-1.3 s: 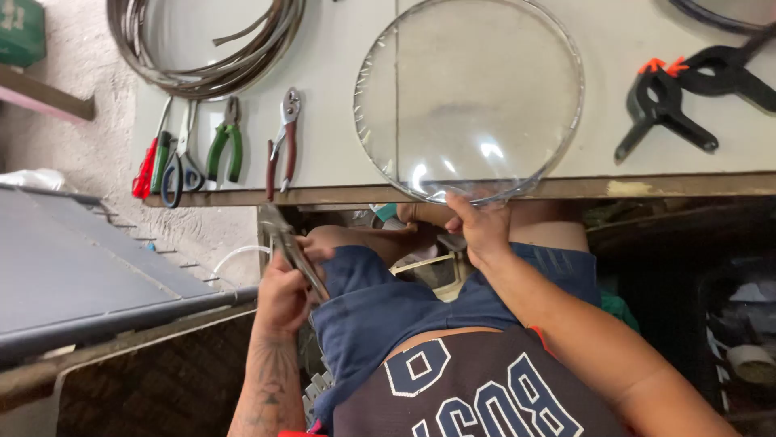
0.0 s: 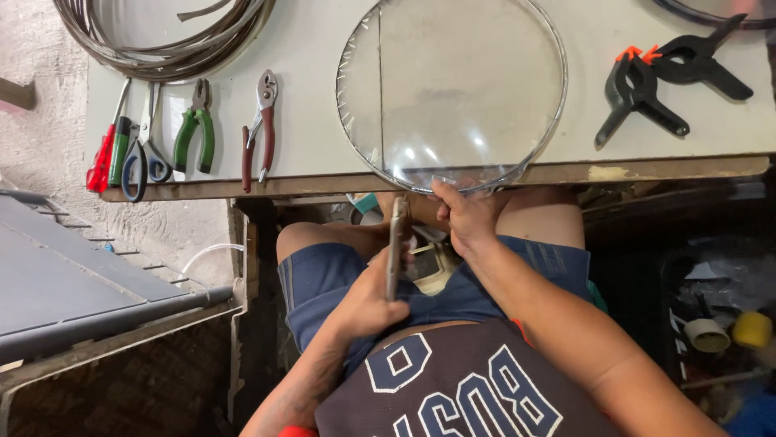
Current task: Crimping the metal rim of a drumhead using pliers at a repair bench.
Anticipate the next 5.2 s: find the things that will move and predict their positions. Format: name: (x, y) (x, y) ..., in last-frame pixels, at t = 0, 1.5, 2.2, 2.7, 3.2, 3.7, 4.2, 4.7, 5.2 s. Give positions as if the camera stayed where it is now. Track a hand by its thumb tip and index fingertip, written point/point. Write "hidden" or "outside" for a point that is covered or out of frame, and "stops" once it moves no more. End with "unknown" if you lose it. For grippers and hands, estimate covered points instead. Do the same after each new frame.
silver locking pliers: (395, 249) (417, 240) stops
left hand: (402, 306)/(411, 242) (420, 280)/(424, 229) (424, 276)/(426, 223) (424, 278)/(428, 225) (422, 278)/(428, 232) (421, 279)/(427, 240) (416, 281)/(422, 236) (423, 282)/(428, 243) (424, 281)/(429, 240)
right hand: (434, 178)/(450, 187) (433, 184)/(449, 194) (432, 182)/(451, 193) (432, 183)/(451, 195) (432, 183)/(448, 194) (433, 186)/(447, 195) (430, 194)/(434, 206) stops

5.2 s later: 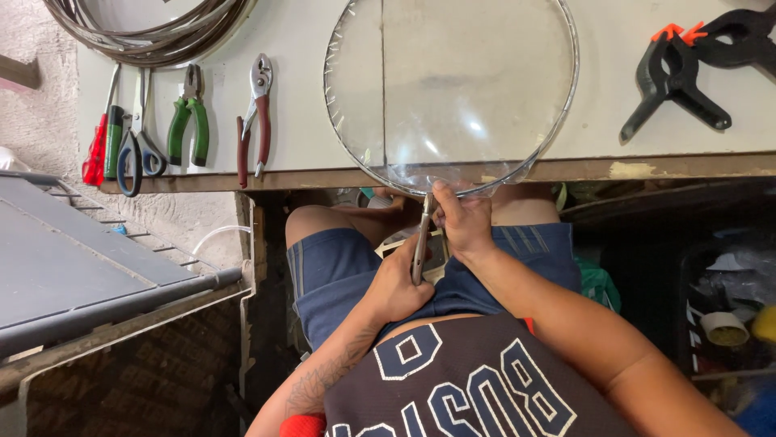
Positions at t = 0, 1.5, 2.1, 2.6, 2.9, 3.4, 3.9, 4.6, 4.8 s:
silver locking pliers: (422, 240) (422, 240) (407, 243) (408, 243) (406, 243) (406, 242) (405, 241) (419, 237) (431, 243)
left hand: (424, 283)/(431, 238) (423, 284)/(429, 255) (410, 287)/(418, 261) (411, 289)/(418, 264) (408, 290)/(414, 265) (404, 289)/(411, 272) (409, 278)/(407, 271) (416, 232)/(413, 266) (310, 164)/(294, 160)
right hand: (436, 183)/(443, 198) (435, 183)/(439, 200) (425, 192)/(431, 198) (425, 192)/(430, 197) (422, 193)/(430, 191) (421, 192)/(429, 190) (432, 193)/(434, 226) (391, 330)/(368, 316) (399, 322)/(398, 333)

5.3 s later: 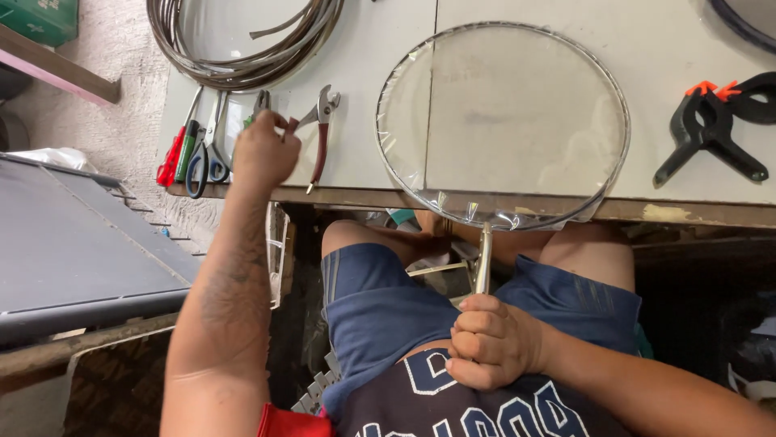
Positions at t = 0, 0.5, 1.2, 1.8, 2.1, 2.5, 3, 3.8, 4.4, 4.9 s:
silver locking pliers: (483, 273) (484, 271) (481, 268) (473, 265) (476, 262) (477, 266) (475, 267) (471, 264) (464, 265) (462, 264)
red-handled slip-joint pliers: (310, 127) (313, 136) (315, 163) (323, 204) (402, 246) (420, 244) (420, 243) (417, 243) (421, 247) (419, 250)
left hand: (292, 138)/(287, 131) (284, 109)/(306, 110) (349, 185)/(302, 155) (321, 222)/(309, 199) (414, 263)/(417, 262) (419, 267)/(439, 251) (419, 257)/(427, 259) (418, 266)/(424, 269) (421, 264)/(426, 267) (422, 273)/(424, 279)
right hand: (455, 344)/(453, 364) (456, 344)/(453, 364) (456, 329)/(455, 359) (449, 332)/(447, 353) (447, 334)/(444, 354) (454, 346)/(449, 365) (450, 347)/(447, 366) (444, 341)/(443, 360) (439, 338)/(440, 359) (432, 331)/(434, 358)

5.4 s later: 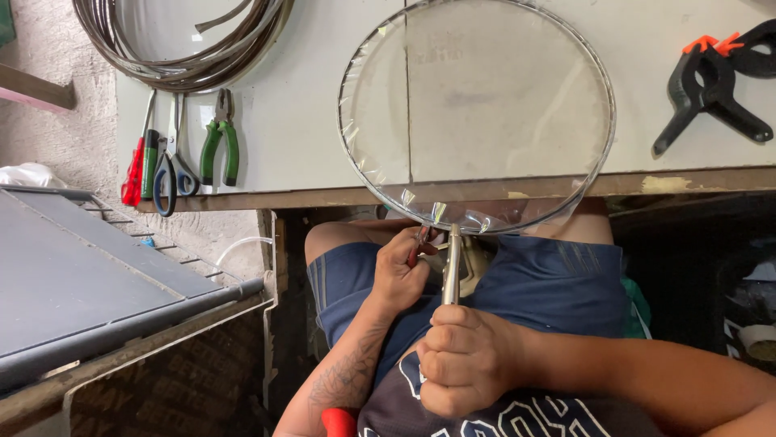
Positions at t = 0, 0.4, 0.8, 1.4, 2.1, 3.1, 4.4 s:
clear drumhead with metal rim: (477, 114) (469, 116) (473, 115) (473, 113) (473, 113) (489, 89) (506, 91)
silver locking pliers: (451, 278) (445, 280) (445, 275) (436, 273) (437, 272) (458, 252) (472, 256)
red-handled slip-joint pliers: (417, 248) (413, 251) (414, 251) (414, 249) (421, 252) (374, 254) (389, 239)
left hand: (417, 263)/(432, 256) (412, 266)/(403, 256) (413, 267)/(422, 263) (410, 273)/(426, 256) (422, 265)/(419, 269) (393, 273)/(385, 280) (385, 265)/(380, 268)
right hand: (430, 367)/(431, 387) (419, 366)/(426, 392) (419, 355)/(420, 379) (411, 361)/(414, 372) (410, 362)/(415, 370) (442, 329)/(439, 328) (454, 322)/(459, 334)

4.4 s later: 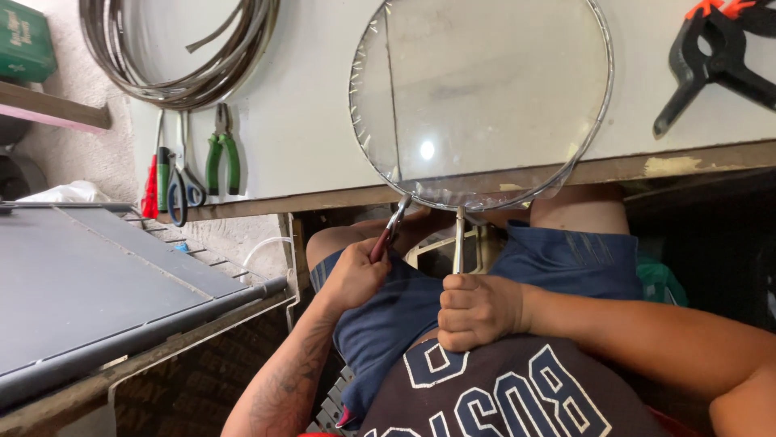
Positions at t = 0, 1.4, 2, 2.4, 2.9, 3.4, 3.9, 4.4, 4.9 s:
clear drumhead with metal rim: (481, 85) (485, 102) (487, 93) (486, 89) (480, 91) (481, 90) (480, 95) stops
silver locking pliers: (458, 255) (465, 274) (458, 262) (455, 253) (449, 257) stops
red-handled slip-joint pliers: (384, 239) (406, 239) (402, 231) (396, 234) (400, 236) (398, 234) (405, 240) (412, 242) (420, 245)
left hand: (383, 264)/(377, 268) (407, 256)/(414, 252) (403, 257)/(418, 249) (397, 257)/(400, 261) (404, 266)/(406, 264) (402, 262)/(398, 265) (407, 267)/(405, 272) (411, 272)/(412, 275) (416, 275)/(417, 276)
right hand: (440, 322)/(448, 332) (453, 376)/(459, 382) (441, 337)/(449, 351) (449, 342)/(438, 335) (437, 342)/(434, 337) (424, 343)/(430, 335) stops

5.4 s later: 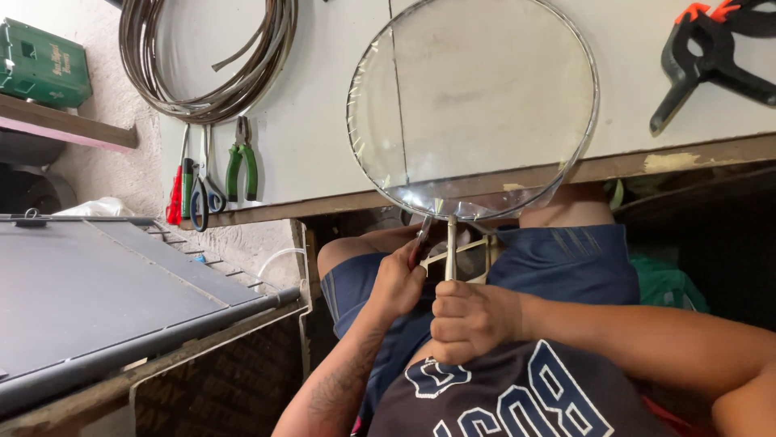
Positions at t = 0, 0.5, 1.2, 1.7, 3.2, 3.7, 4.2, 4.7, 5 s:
clear drumhead with metal rim: (473, 104) (471, 108) (466, 105) (468, 103) (474, 89) (476, 80) (470, 88) (458, 97) (463, 75)
silver locking pliers: (451, 261) (461, 269) (463, 269) (465, 269) (436, 245) (443, 240) (441, 250) (434, 251) (440, 226)
red-handled slip-joint pliers: (420, 245) (419, 246) (401, 247) (399, 245) (342, 260) (405, 246) (416, 241) (408, 240) (345, 233)
left hand: (417, 271)/(431, 250) (420, 265)/(427, 257) (406, 262)/(419, 254) (401, 262)/(391, 266) (361, 276)/(360, 253) (409, 269)/(423, 256) (419, 256)/(416, 258) (412, 258)/(420, 247) (363, 257)/(345, 233)
right hand: (432, 341)/(442, 343) (448, 369)/(457, 372) (457, 370)/(466, 374) (461, 367)/(472, 371) (412, 318)/(420, 315) (420, 327)/(426, 315) (422, 325)/(430, 336) (409, 359)/(421, 339) (422, 291)/(421, 300)

